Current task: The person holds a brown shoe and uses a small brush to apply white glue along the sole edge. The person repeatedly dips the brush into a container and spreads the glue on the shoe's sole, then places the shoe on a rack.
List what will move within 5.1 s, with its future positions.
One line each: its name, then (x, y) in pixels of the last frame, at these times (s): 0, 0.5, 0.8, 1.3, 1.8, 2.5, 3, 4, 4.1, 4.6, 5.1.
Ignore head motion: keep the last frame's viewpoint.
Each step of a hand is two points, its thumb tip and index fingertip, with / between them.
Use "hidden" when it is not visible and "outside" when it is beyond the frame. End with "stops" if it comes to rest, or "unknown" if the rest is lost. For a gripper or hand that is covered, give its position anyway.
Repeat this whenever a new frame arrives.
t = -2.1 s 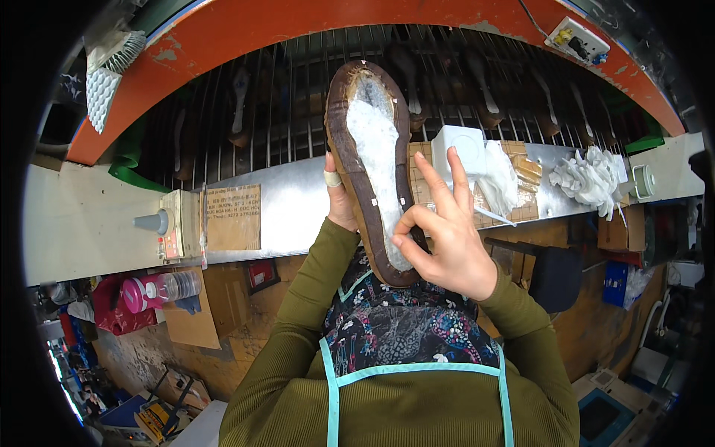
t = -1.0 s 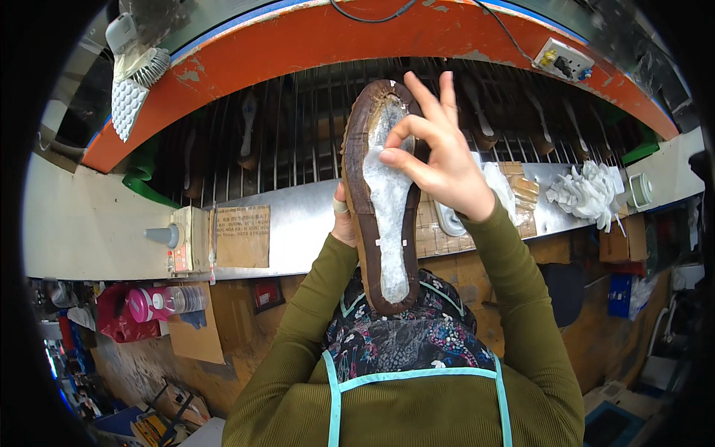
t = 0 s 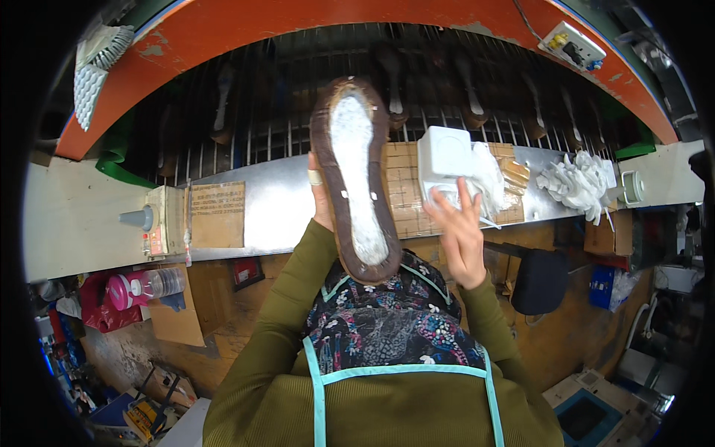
brown shoe on a last: (355, 179) (357, 183) (365, 178) (394, 183) (369, 175) (326, 165) (284, 115) (275, 94) stops
small white glue brush: (487, 221) (465, 214) (465, 217) (478, 182) (410, 243) (360, 167) (465, 230) (456, 223) stops
stack of white filler pads: (487, 177) (487, 177) (487, 177) (487, 177) (487, 177) (487, 177) (487, 177) (487, 177) (496, 177) (532, 166) (498, 175)
left hand: (303, 153)/(354, 137) (312, 154)/(360, 140) (309, 147)/(368, 130) (343, 152)/(390, 143) (319, 149)/(369, 139) (292, 153)/(325, 145) (268, 121)/(286, 113) (313, 139)/(311, 130) (375, 126)/(374, 115) (515, 136)/(515, 133) (470, 101)/(468, 106)
right hand: (439, 231)/(424, 205) (458, 213)/(461, 208) (460, 212)/(460, 212) (476, 185)/(481, 173) (416, 248)/(416, 233) (375, 182)/(374, 171) (461, 232)/(464, 229) (489, 181)/(502, 176) (494, 178)/(501, 175) (508, 195)/(510, 189) (497, 188)/(492, 179)

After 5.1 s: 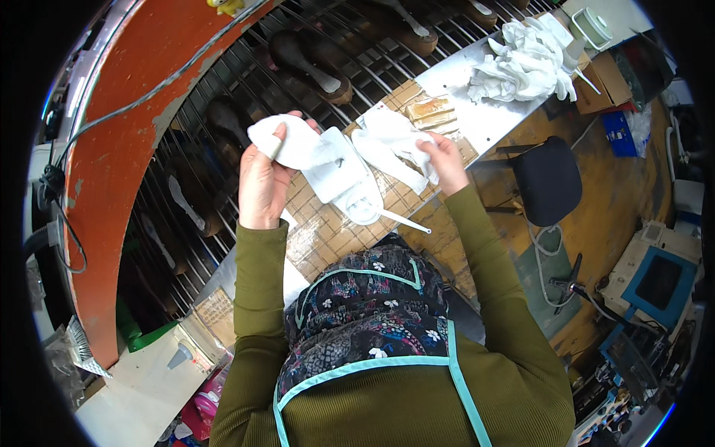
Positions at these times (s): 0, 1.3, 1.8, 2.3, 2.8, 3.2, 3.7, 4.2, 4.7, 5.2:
brown shoe on a last: (229, 123) (229, 123) (229, 123) (229, 123) (229, 123) (229, 123) (229, 123) (253, 145) (236, 330) (243, 335)
small white glue brush: (400, 219) (400, 219) (400, 219) (400, 219) (400, 219) (400, 219) (400, 219) (393, 214) (387, 209) (380, 203)
stack of white filler pads: (397, 145) (419, 190) (414, 172) (400, 144) stops
left hand: (279, 125)/(297, 115) (377, 132)/(394, 134) (411, 134)/(419, 128) (364, 100)/(369, 92) (300, 120)/(301, 104) (249, 237)/(248, 220) (248, 295)/(247, 282) (237, 303)/(236, 289) (267, 342)/(267, 278) (275, 373)/(231, 313)
right hand: (419, 144)/(409, 135) (444, 180)/(438, 169) (421, 176)/(417, 137) (426, 168)/(431, 124) (449, 162)/(447, 135) (424, 141)/(416, 125) (256, 122)/(264, 125) (249, 168)/(244, 120) (291, 342)/(225, 253) (390, 208)/(393, 192)

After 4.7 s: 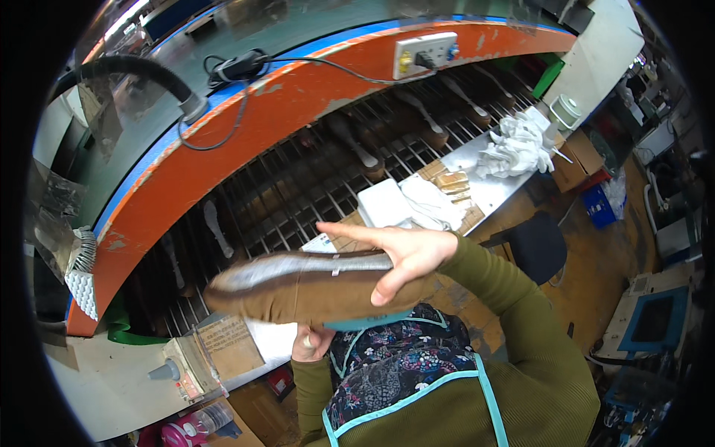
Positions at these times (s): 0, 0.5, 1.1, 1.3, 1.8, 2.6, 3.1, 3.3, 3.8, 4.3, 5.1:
brown shoe on a last: (318, 288) (298, 318) (259, 337) (262, 339) (328, 283) (343, 275) (339, 281) (338, 288) (330, 286) (338, 278) (348, 265)
small white glue brush: (416, 249) (412, 247) (417, 240) (419, 242) (421, 226) (343, 222) (333, 203) (348, 231) (372, 270) (378, 251) (383, 253)
left hand: (313, 341)/(317, 288) (322, 368)/(281, 305) (289, 333)/(250, 302) (256, 349)/(243, 298) (310, 293)/(270, 278) (332, 303)/(296, 267) (331, 304)/(299, 272) (336, 296)/(323, 298) (321, 276)/(311, 286) (330, 263)/(291, 261) (345, 252)/(303, 243)
right hand: (375, 302)/(324, 223) (419, 256)/(423, 241) (426, 243)/(427, 240) (428, 242)/(430, 242) (434, 235)/(435, 224) (370, 232)/(360, 218) (360, 202)/(349, 189) (374, 229)/(363, 219) (391, 266)/(379, 255) (391, 256)/(380, 246) (410, 252)/(400, 242)

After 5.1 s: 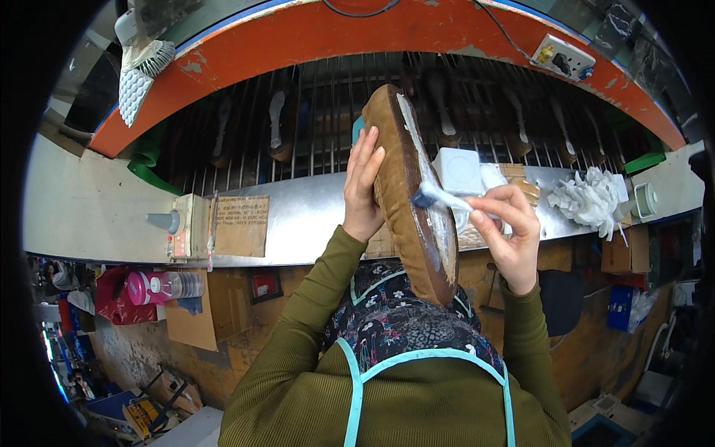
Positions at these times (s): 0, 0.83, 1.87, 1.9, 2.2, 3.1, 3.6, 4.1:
brown shoe on a last: (410, 196) (415, 187) (426, 212) (425, 213) (427, 218) (323, 206) (321, 213) (394, 183)
small white glue brush: (450, 201) (470, 229) (437, 180) (438, 182) (426, 150) (474, 227) (470, 230) (463, 183)
left hand: (410, 186)/(383, 148) (410, 183)/(378, 133) (436, 282)/(443, 226) (435, 285)/(444, 231) (433, 286)/(442, 232) (255, 230)/(329, 175) (268, 185)/(336, 167) (369, 194)/(380, 156)
right hand: (475, 214)/(472, 199) (485, 234)/(482, 220) (441, 173)/(434, 157) (444, 174)/(437, 158) (442, 152)/(436, 138) (478, 231)/(480, 232) (476, 228)/(473, 237) (479, 194)/(482, 181)

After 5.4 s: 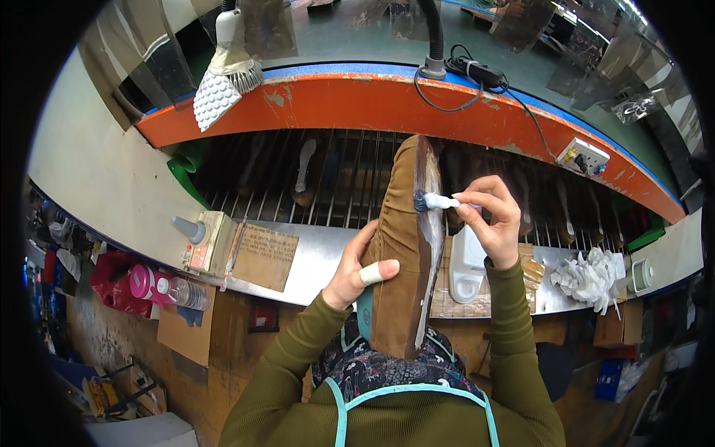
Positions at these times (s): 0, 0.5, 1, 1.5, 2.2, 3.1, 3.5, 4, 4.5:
brown shoe on a last: (402, 246) (425, 247) (433, 253) (409, 264) (425, 253) (425, 249) (423, 264) (414, 282) (409, 293)
small white glue brush: (447, 202) (444, 226) (450, 239) (439, 291) (442, 247) (445, 299) (449, 299) (449, 286) (437, 282)
left hand: (395, 265)/(398, 219) (391, 245)/(399, 214) (383, 239)/(400, 223) (374, 250)/(382, 226) (391, 252)/(389, 222) (387, 223)/(388, 206) (394, 217)/(407, 222) (410, 234)/(435, 248) (430, 332)/(441, 282)
right hand: (456, 207)/(455, 196) (457, 228)/(458, 217) (463, 239)/(464, 229) (450, 300)/(448, 291) (453, 257)/(455, 248) (457, 305)/(457, 295) (460, 304)/(461, 294) (456, 287)/(456, 273) (442, 278)/(437, 266)

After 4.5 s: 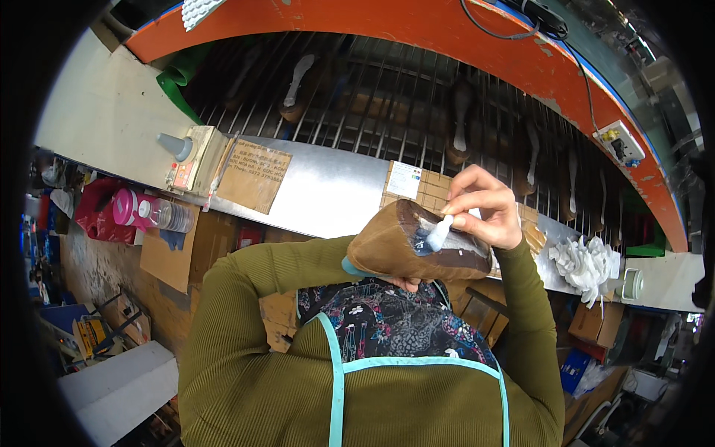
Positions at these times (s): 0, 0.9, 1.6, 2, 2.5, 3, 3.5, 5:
brown shoe on a last: (416, 242) (400, 216) (377, 95) (384, 92) (379, 86) stops
brown shoe on a last: (460, 121) (460, 121) (460, 121) (460, 121) (457, 129) (421, 172) (433, 212) (597, 311)
small white glue brush: (442, 229) (470, 194) (446, 161) (455, 166) (467, 173) (482, 181) (481, 262) (516, 212)
left hand: (424, 285)/(445, 229) (430, 250)/(432, 249) (350, 143)/(344, 131) (324, 176)/(318, 161) (338, 180)/(338, 165) (381, 197)/(420, 204) (360, 262)/(335, 143) (450, 219)/(458, 206)
right hand: (448, 226)/(445, 211) (488, 190)/(476, 186) (439, 145)/(444, 150) (386, 110)/(401, 101) (446, 153)/(481, 135) (461, 223)/(472, 202) (482, 264)/(482, 265) (517, 231)/(529, 215)

